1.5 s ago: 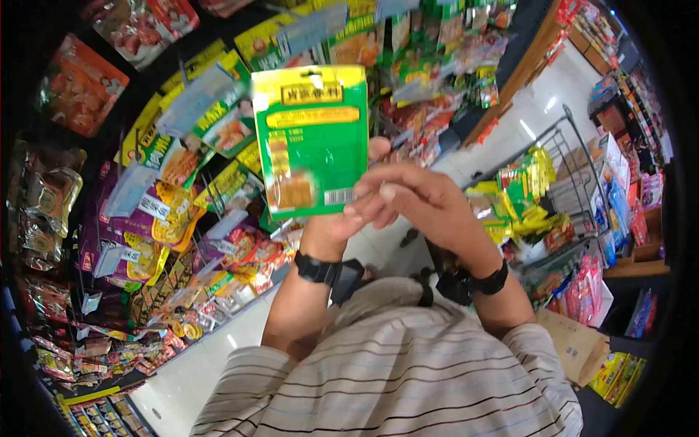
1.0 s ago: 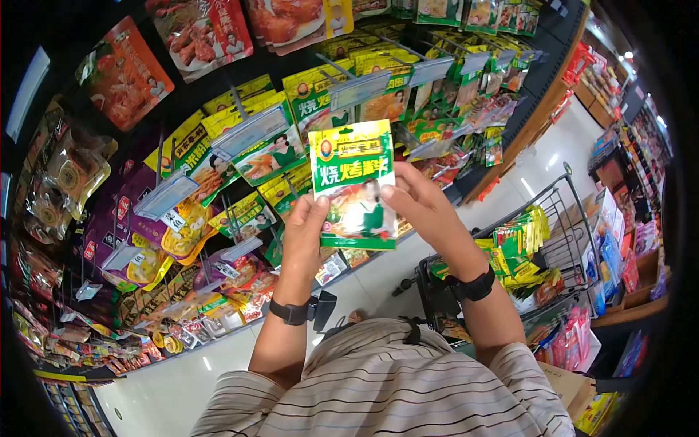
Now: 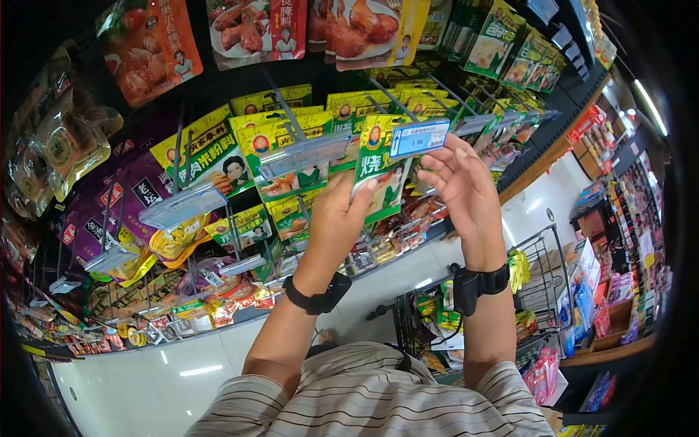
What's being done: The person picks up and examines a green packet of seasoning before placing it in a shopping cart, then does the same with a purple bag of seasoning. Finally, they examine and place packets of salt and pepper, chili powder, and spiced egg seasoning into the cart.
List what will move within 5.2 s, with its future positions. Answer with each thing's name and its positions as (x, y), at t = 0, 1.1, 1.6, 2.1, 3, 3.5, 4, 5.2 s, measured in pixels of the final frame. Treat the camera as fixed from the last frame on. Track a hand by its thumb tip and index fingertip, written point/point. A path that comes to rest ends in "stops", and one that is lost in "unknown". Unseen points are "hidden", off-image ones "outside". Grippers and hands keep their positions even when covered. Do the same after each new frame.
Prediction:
green barbecue seasoning packet: (382, 169) (351, 152) (345, 125) hidden hidden hidden hidden hidden
clear price tag holder with blue label: (419, 139) (411, 137) (402, 134) hidden hidden hidden hidden hidden
left hand: (372, 183)/(376, 172) (359, 182)/(340, 161) (356, 248)/(344, 224) (379, 273)/(376, 257) (453, 330)/(446, 328) (448, 351)/(438, 349) (432, 347)/(424, 346) (410, 351)/(405, 351)
right hand: (463, 152)/(444, 137) (417, 119)/(388, 113) (376, 105)/(367, 96) (406, 183)/(375, 184) (515, 333)/(506, 332) (510, 316)/(502, 317) (482, 281)/(479, 280) (470, 280)/(467, 279)

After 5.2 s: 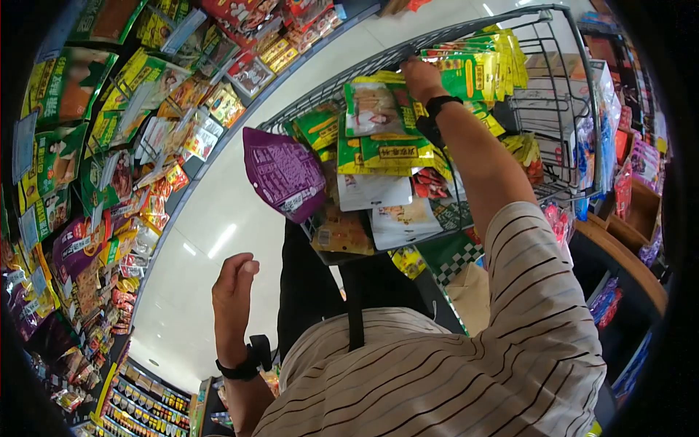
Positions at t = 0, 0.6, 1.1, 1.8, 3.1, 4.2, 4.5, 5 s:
left hand: (248, 266)/(251, 260) (255, 262)/(259, 256) (258, 259)/(262, 253) (257, 257)/(261, 250) (267, 253)/(270, 247) (262, 255)/(264, 250) (264, 256)/(266, 250) (267, 261)/(268, 254)
right hand: (409, 73)/(406, 71) (408, 73)/(407, 74) (401, 84)/(403, 81) (402, 87)/(402, 86) (403, 89)/(405, 85) (385, 83)/(392, 83) (392, 84)/(390, 82) (406, 78)/(405, 75)

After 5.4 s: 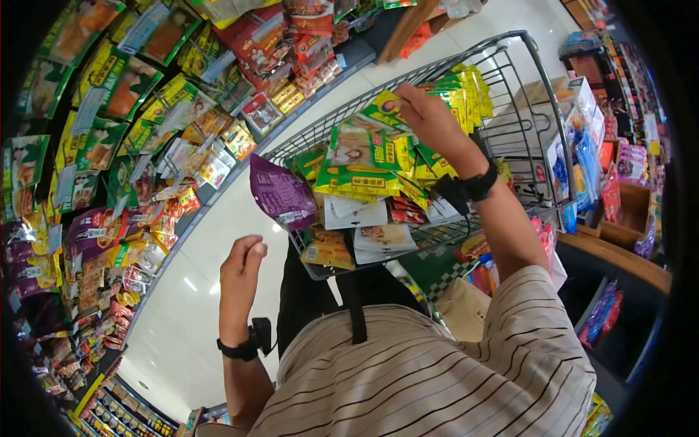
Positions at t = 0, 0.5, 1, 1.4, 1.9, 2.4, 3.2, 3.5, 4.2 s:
green salt and pepper packet: (390, 113) (360, 243) (201, 304) (153, 352) (131, 370) (120, 369) (103, 366) (90, 352) (68, 312)
left hand: (260, 246)/(260, 241) (305, 265)/(295, 231) (169, 318)/(180, 307) (143, 364)/(145, 343) (134, 389)/(128, 364) (122, 380)/(122, 361) (112, 380)/(107, 364) (99, 369)/(97, 354) (65, 324)/(65, 299)
right hand: (399, 105)/(397, 99) (363, 210)/(356, 210) (249, 335)/(234, 304) (171, 360)/(158, 339) (151, 383)/(140, 361) (139, 388)/(130, 367) (116, 378)/(116, 365) (105, 358)/(110, 353) (83, 376)/(66, 356)

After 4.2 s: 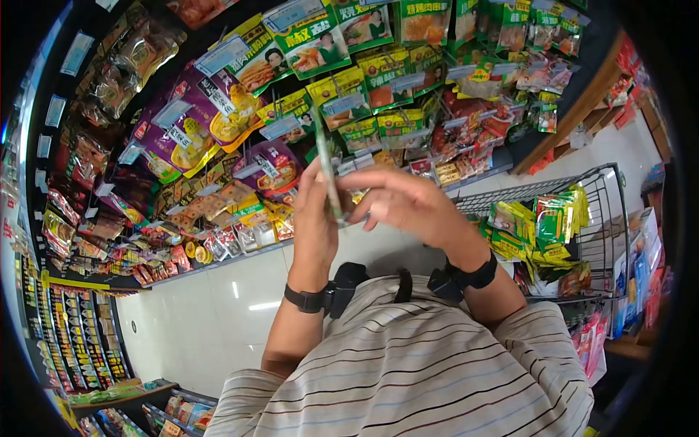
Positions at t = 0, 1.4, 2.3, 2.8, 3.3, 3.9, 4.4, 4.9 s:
green salt and pepper packet: (329, 169) (314, 130) (323, 129) (322, 126) (340, 114) (287, 82) (287, 70) (297, 57)
left hand: (315, 173)/(329, 159) (322, 145)/(347, 161) (327, 147)/(359, 165) (321, 149)/(353, 143) (309, 126)/(316, 117) (271, 93)/(277, 83) (268, 85)/(277, 79) (274, 72)/(284, 65)
right hand: (372, 210)/(346, 182) (338, 207)/(317, 192) (352, 208)/(326, 191) (350, 198)/(327, 183) (357, 133)/(349, 130) (341, 46)/(341, 40) (325, 7)/(323, 10) (332, 1)/(326, 11)

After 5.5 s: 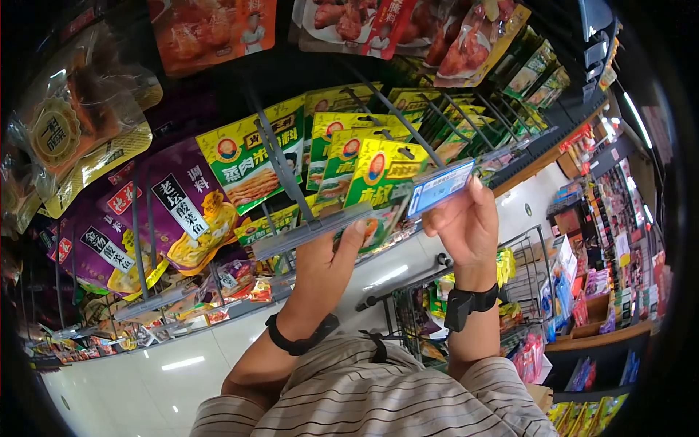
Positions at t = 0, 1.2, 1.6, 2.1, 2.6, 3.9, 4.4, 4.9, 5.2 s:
green salt and pepper packet: (378, 194) (322, 123) stops
green chili powder packet: hidden hidden hidden hidden hidden (485, 282) (501, 284) (539, 314) (470, 366)
clear price tag holder with blue label: (441, 189) (433, 173) stops
left hand: (362, 224)/(362, 213) (350, 285)/(330, 255) (398, 347)/(387, 334) (404, 389)/(399, 379) (400, 397)/(394, 386) (479, 347)/(464, 347) (477, 349)/(464, 345) (511, 337)/(522, 316) (469, 377)/(465, 363)
right hand: (478, 178)/(450, 176) (387, 218)/(364, 185) (434, 317)/(413, 311) (459, 367)/(448, 366) (465, 373)/(455, 373) (496, 286)/(495, 289) (508, 281)/(505, 281) (542, 321)/(537, 320) (524, 356)/(516, 347)

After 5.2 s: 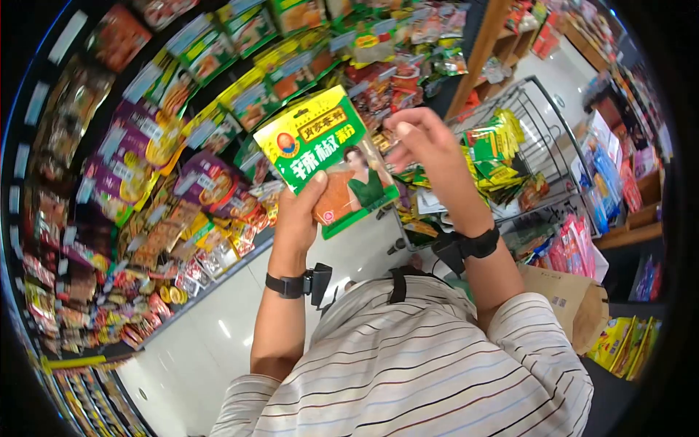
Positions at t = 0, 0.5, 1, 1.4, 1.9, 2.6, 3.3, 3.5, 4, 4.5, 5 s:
green chili powder packet: (328, 162) (255, 208) (259, 198) (266, 204) (263, 224) (284, 242) (292, 244) (293, 241) (290, 230) (279, 230) (285, 197)
left hand: (323, 173)/(330, 163) (237, 229)/(247, 210) (247, 235)/(253, 223) (252, 237)/(257, 229) (246, 251)/(250, 249) (269, 263)/(271, 257) (273, 266)/(277, 263) (277, 262)/(279, 259) (272, 255)/(276, 246) (264, 260)/(267, 254) (267, 209)/(274, 207)
right hand: (400, 127)/(391, 123) (296, 209)/(302, 215) (298, 204)/(303, 213) (297, 218)/(299, 221) (293, 233)/(292, 233) (308, 254)/(309, 256) (318, 255)/(321, 257) (316, 257)/(316, 254) (314, 252)/(316, 256) (305, 250)/(307, 253) (311, 214)/(313, 218)

